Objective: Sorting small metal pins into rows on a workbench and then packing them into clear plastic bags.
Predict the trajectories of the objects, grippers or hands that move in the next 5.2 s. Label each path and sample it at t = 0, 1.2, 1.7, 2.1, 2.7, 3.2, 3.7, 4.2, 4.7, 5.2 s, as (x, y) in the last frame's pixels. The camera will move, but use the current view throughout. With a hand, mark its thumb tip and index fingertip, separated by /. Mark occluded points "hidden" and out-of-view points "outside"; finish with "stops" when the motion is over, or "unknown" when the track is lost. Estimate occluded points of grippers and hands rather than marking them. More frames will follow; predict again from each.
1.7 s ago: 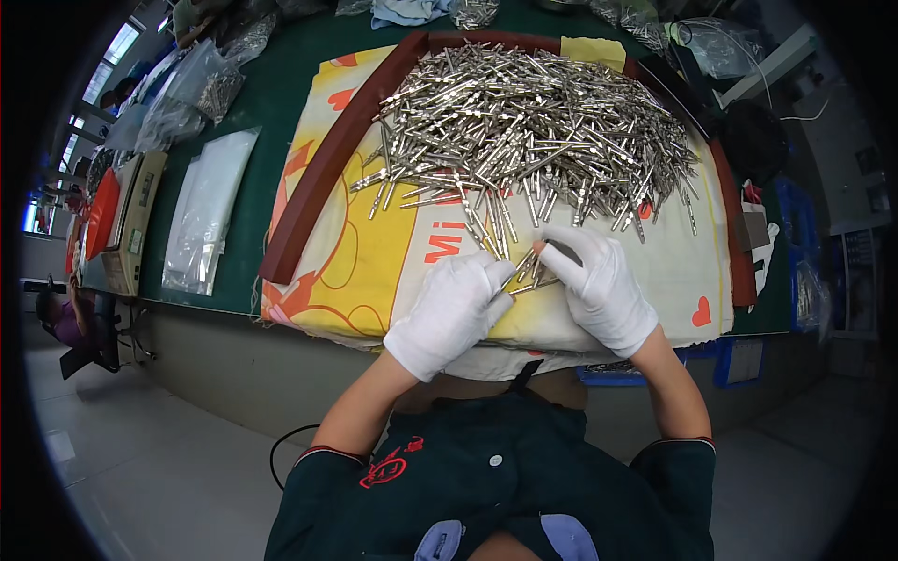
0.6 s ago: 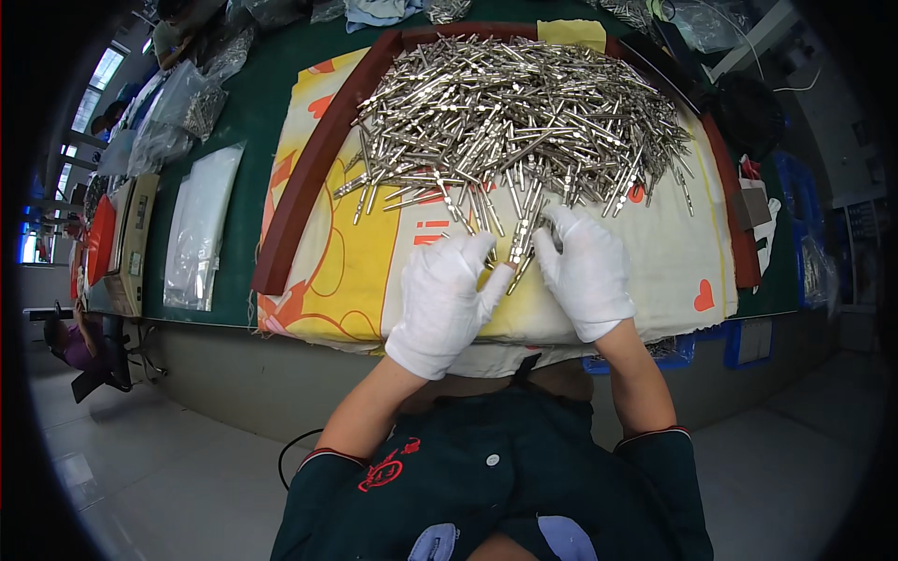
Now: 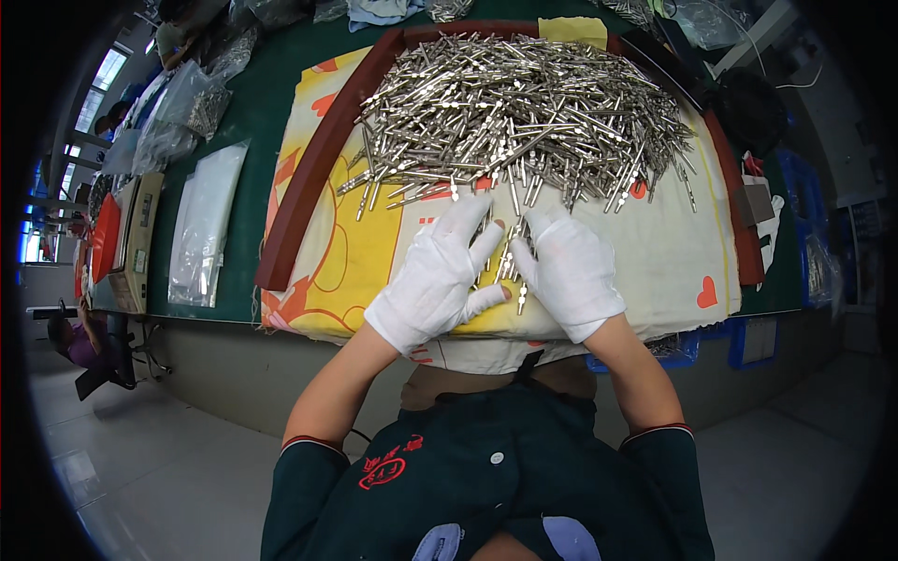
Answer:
row of metal pins: (511, 261) (531, 261) (509, 255) (509, 255) (509, 255) (509, 247) (507, 249) (525, 251) stops
left hand: (506, 295)/(493, 223) (527, 324)/(514, 222) (445, 240)/(439, 232) (470, 199)/(455, 197) (429, 270)/(415, 269) (494, 300)/(466, 217) (481, 287)/(468, 218) (512, 297)/(496, 200) (518, 296)/(498, 206) (518, 292)/(500, 213)
right hand: (517, 241)/(532, 237) (537, 298)/(559, 275) (531, 214)/(541, 219) (509, 187)/(524, 186) (552, 253)/(567, 262) (484, 172)/(486, 171) (596, 258)/(585, 253) (551, 204)/(577, 217) (600, 246)/(614, 262) (560, 282)/(568, 225)

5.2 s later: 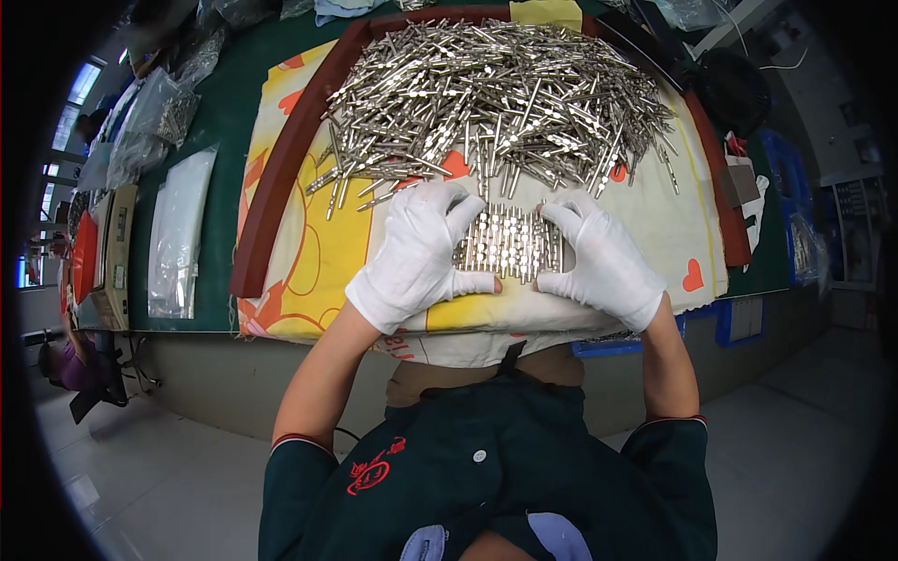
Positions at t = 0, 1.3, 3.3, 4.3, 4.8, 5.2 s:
small bunch of metal pins: hidden hidden (629, 242) (590, 231) (580, 285) (627, 244)
left hand: (497, 285)/(474, 204) (411, 178)/(393, 173) (597, 223)/(588, 219) (412, 244)/(397, 251) (471, 294)/(450, 205) (458, 287)/(451, 216)
right hand: (540, 273)/(546, 214) (578, 152)/(598, 159) (620, 242)/(628, 238) (576, 226)/(603, 246) (577, 300)/(598, 283) (628, 260)/(636, 272)

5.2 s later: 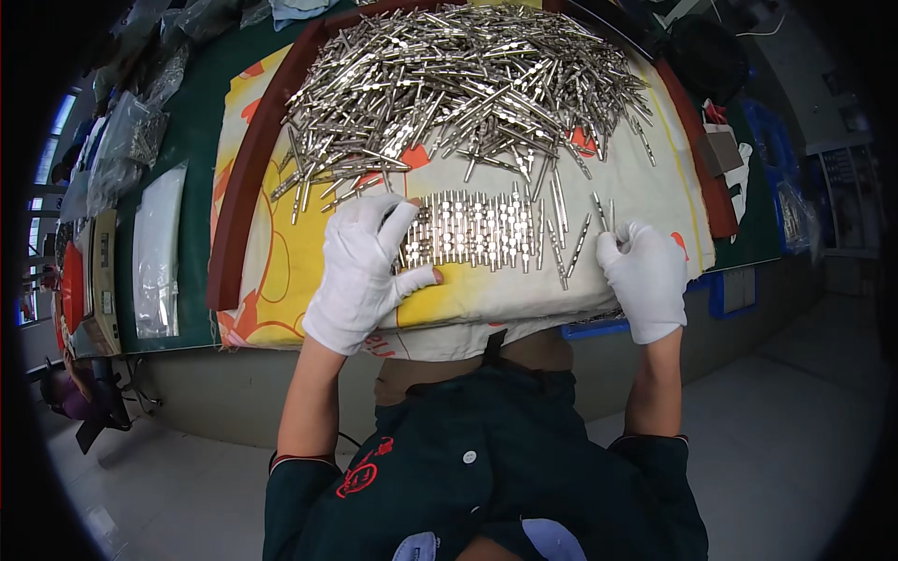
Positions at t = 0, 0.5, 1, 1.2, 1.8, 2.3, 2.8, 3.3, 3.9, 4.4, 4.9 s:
row of metal pins: (470, 230) (473, 230) (477, 233) (476, 231) (471, 231) (471, 231) (471, 231) (471, 231) (471, 231) (452, 234) (469, 230)
small bunch of metal pins: (605, 220) (577, 228) (576, 230) (567, 223) hidden hidden hidden hidden hidden hidden hidden
left hand: (429, 279)/(413, 207) (432, 278)/(413, 207) (507, 310)/(492, 203) (541, 298)/(531, 211) (404, 273)/(372, 225) (391, 180)/(374, 191) (394, 170)/(373, 178) (313, 227)/(313, 238) (350, 204)/(337, 202) (374, 231)/(354, 208) (423, 289)/(384, 208)
right hand: (607, 237)/(616, 248) (565, 196)/(573, 203) (563, 277)/(586, 226) (569, 251)/(581, 235) (545, 177)/(549, 177) (571, 182)/(569, 175) (555, 191)/(545, 185) (484, 155)/(476, 151) (385, 244)/(411, 243) (415, 174)/(424, 164) (592, 245)/(603, 248)

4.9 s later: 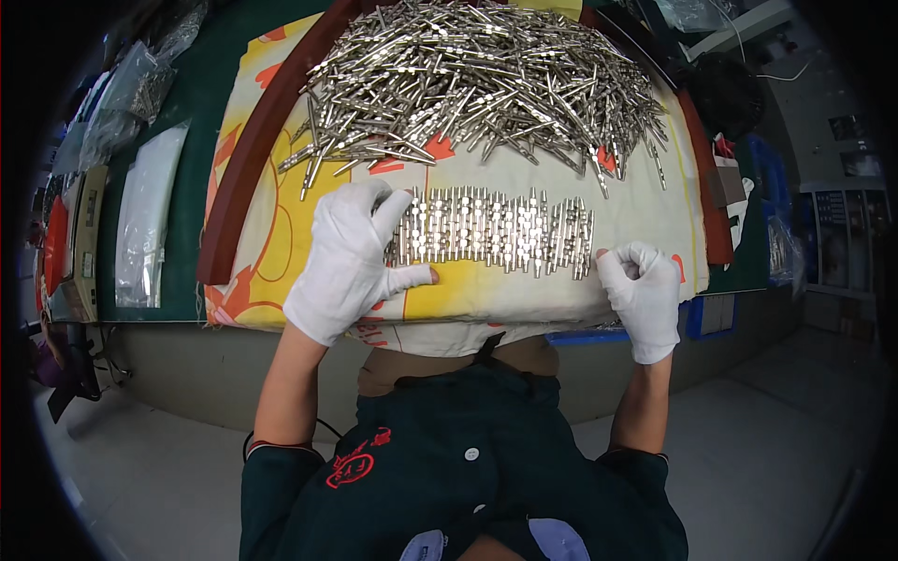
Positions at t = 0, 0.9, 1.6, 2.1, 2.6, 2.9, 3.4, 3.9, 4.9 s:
clear plastic zip bag: (156, 199) (156, 199) (156, 199) (156, 199) (149, 205) (122, 268) (99, 266) (368, 87) (326, 96)
row of metal pins: (488, 231) (486, 237) (453, 240) (439, 240) stops
left hand: (431, 285)/(402, 197) (512, 300)/(504, 185) (445, 281)/(444, 177) (145, 313)/(151, 309) (142, 275)/(155, 282) (98, 317)/(106, 310) (67, 335)/(72, 341) (147, 278)/(146, 272) (148, 245)/(146, 244)
right hand: (598, 259)/(607, 263) (534, 284)/(551, 197) (467, 314)/(448, 203) (560, 215)/(564, 208) (462, 220)/(466, 215) (433, 231)/(425, 227) (182, 272)/(186, 164) (351, 57)/(350, 51) (310, 33)/outside

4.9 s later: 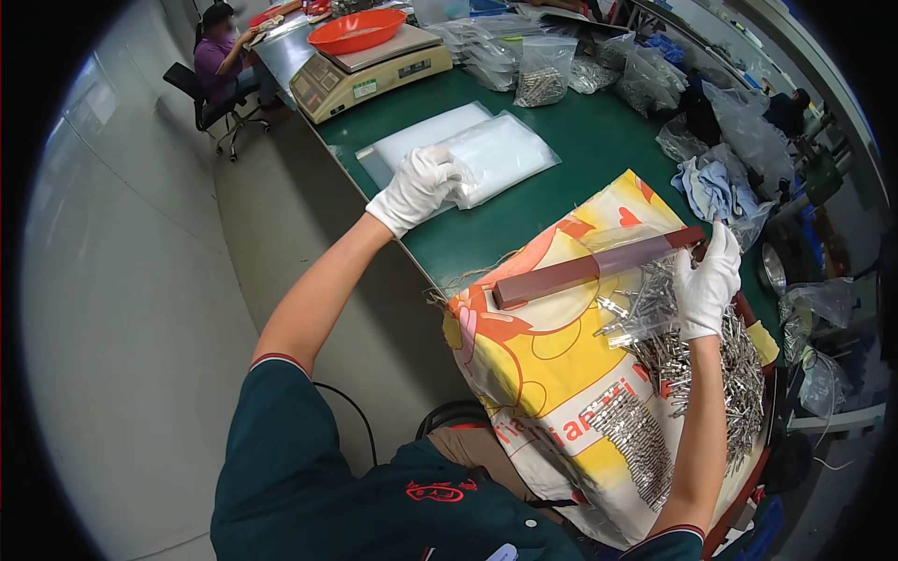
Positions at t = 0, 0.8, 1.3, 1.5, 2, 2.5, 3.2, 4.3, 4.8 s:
clear plastic zip bag: (494, 158) (500, 151) (467, 160) (416, 163) (476, 163) (611, 273) (720, 342) (628, 375) (617, 366)
left hand: (452, 182)/(454, 180) (444, 176)/(448, 170) (388, 134)/(393, 133) (335, 123)/(341, 124) (352, 154)/(364, 151) (433, 216)/(437, 203) (498, 270)/(529, 186) (574, 419)/(574, 387) (557, 398)/(571, 383)
right hand: (682, 250)/(713, 221) (476, 208)/(466, 179) (476, 216)/(469, 187) (469, 223)/(463, 199) (514, 222)/(497, 201) (649, 314)/(634, 320) (703, 362)/(690, 376) (577, 403)/(576, 410) (571, 395)/(570, 398)

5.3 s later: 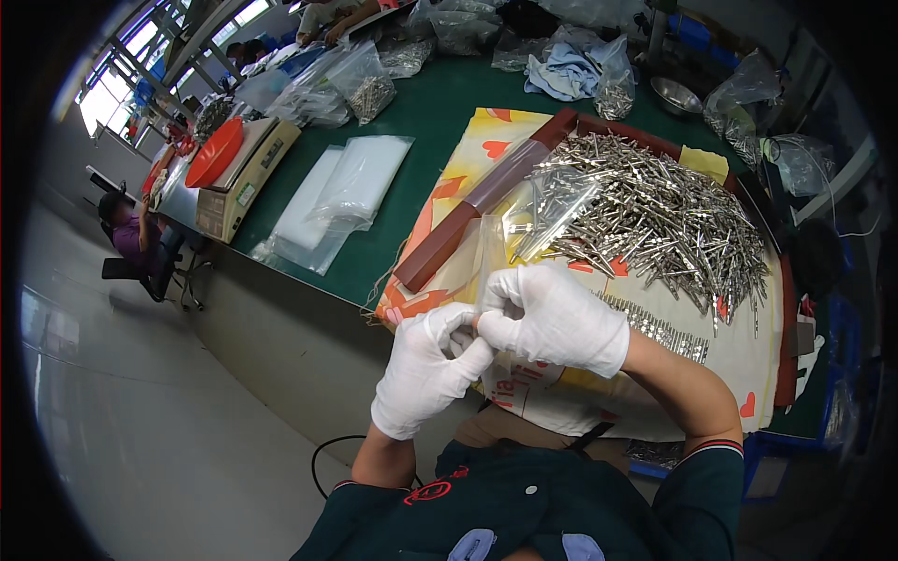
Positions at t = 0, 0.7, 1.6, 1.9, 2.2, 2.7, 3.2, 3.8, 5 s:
clear plastic zip bag: (530, 199) (530, 199) (530, 199) (530, 199) (530, 199) (532, 199) (525, 190) (505, 250) (487, 232)
clear plastic zip bag: (480, 269) (434, 293) (497, 253) (567, 187) (643, 165) (683, 199) (676, 214) stops
left hand: (486, 340)/(485, 326) (397, 318)/(404, 324) (534, 326)/(530, 318) (525, 328)/(503, 330) (533, 327)/(509, 332) (534, 268)/(520, 262) (518, 239)/(520, 238) (552, 284)/(530, 258) (506, 304)/(501, 276)
right hand: (480, 320)/(489, 326) (509, 338)/(516, 341) (518, 309)/(512, 228) (547, 302)/(584, 167) (613, 239)/(656, 129) (706, 243)/(690, 226) (683, 296)/(670, 303) (545, 261)/(546, 275) (512, 284)/(515, 293)

